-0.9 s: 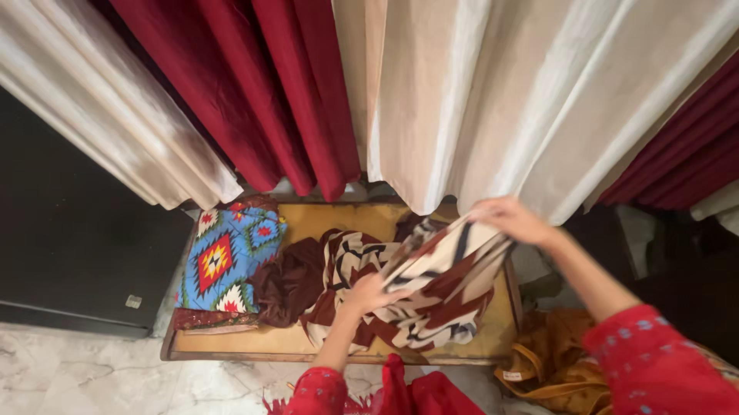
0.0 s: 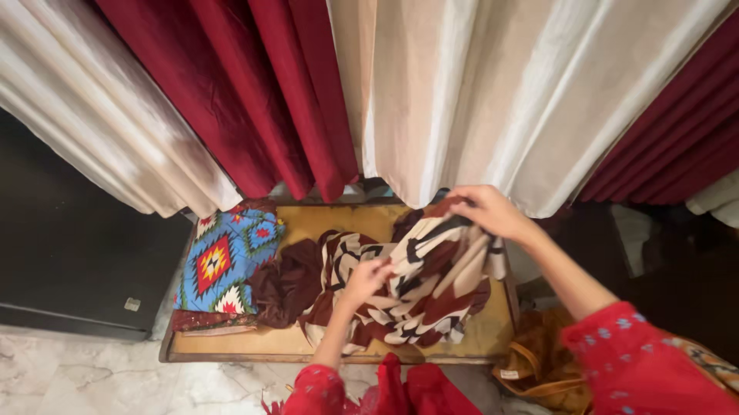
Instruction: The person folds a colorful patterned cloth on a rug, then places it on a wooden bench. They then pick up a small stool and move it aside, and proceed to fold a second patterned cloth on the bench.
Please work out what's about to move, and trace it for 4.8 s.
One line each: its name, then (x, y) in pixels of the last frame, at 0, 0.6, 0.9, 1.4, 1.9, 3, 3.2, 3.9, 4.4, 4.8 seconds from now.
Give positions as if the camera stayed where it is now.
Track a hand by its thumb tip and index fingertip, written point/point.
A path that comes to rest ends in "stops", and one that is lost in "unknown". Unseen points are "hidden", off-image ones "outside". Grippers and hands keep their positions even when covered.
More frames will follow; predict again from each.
brown and cream patterned cloth: (410, 279) (395, 279) (376, 271) (373, 283) (373, 277) (348, 282) (332, 265) (352, 200) (360, 246) (384, 241)
left hand: (393, 263)/(389, 267) (397, 247)/(389, 214) (315, 224)/(300, 207) (348, 229)/(349, 228) (371, 238)/(365, 221) (346, 264)/(347, 254) (285, 222)/(289, 202) (202, 209)/(198, 189) (257, 252)/(258, 242) (337, 260)/(338, 235)
right hand: (447, 211)/(440, 209) (414, 235)/(409, 229) (441, 246)/(441, 233) (378, 263)/(383, 255) (368, 231)/(362, 216) (369, 283)/(361, 255) (362, 337)/(369, 304) (516, 141)/(496, 139) (444, 272)/(445, 261) (463, 264)/(471, 253)

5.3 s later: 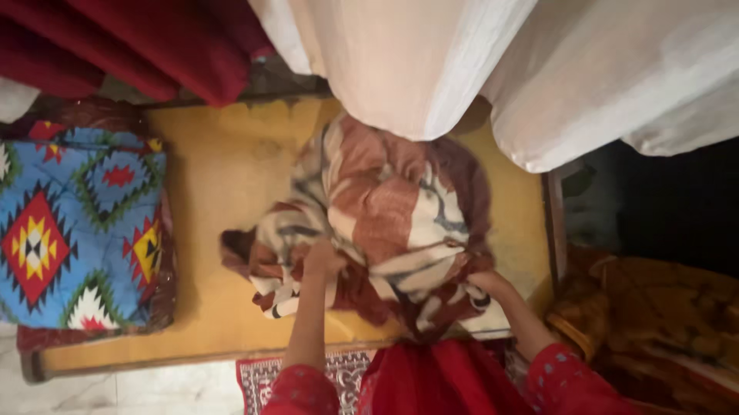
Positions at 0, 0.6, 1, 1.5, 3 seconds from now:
brown and cream patterned cloth: (379, 225) (373, 168) (304, 227) (306, 259) (272, 283)
left hand: (342, 259)/(327, 227) (238, 216)/(236, 203) outside (108, 286)/(114, 272) (42, 317)/(72, 294)
right hand: (456, 270)/(454, 263) (525, 182)/(520, 130) (594, 149)/(575, 107) (475, 215)/(460, 190) (402, 245)/(391, 221)

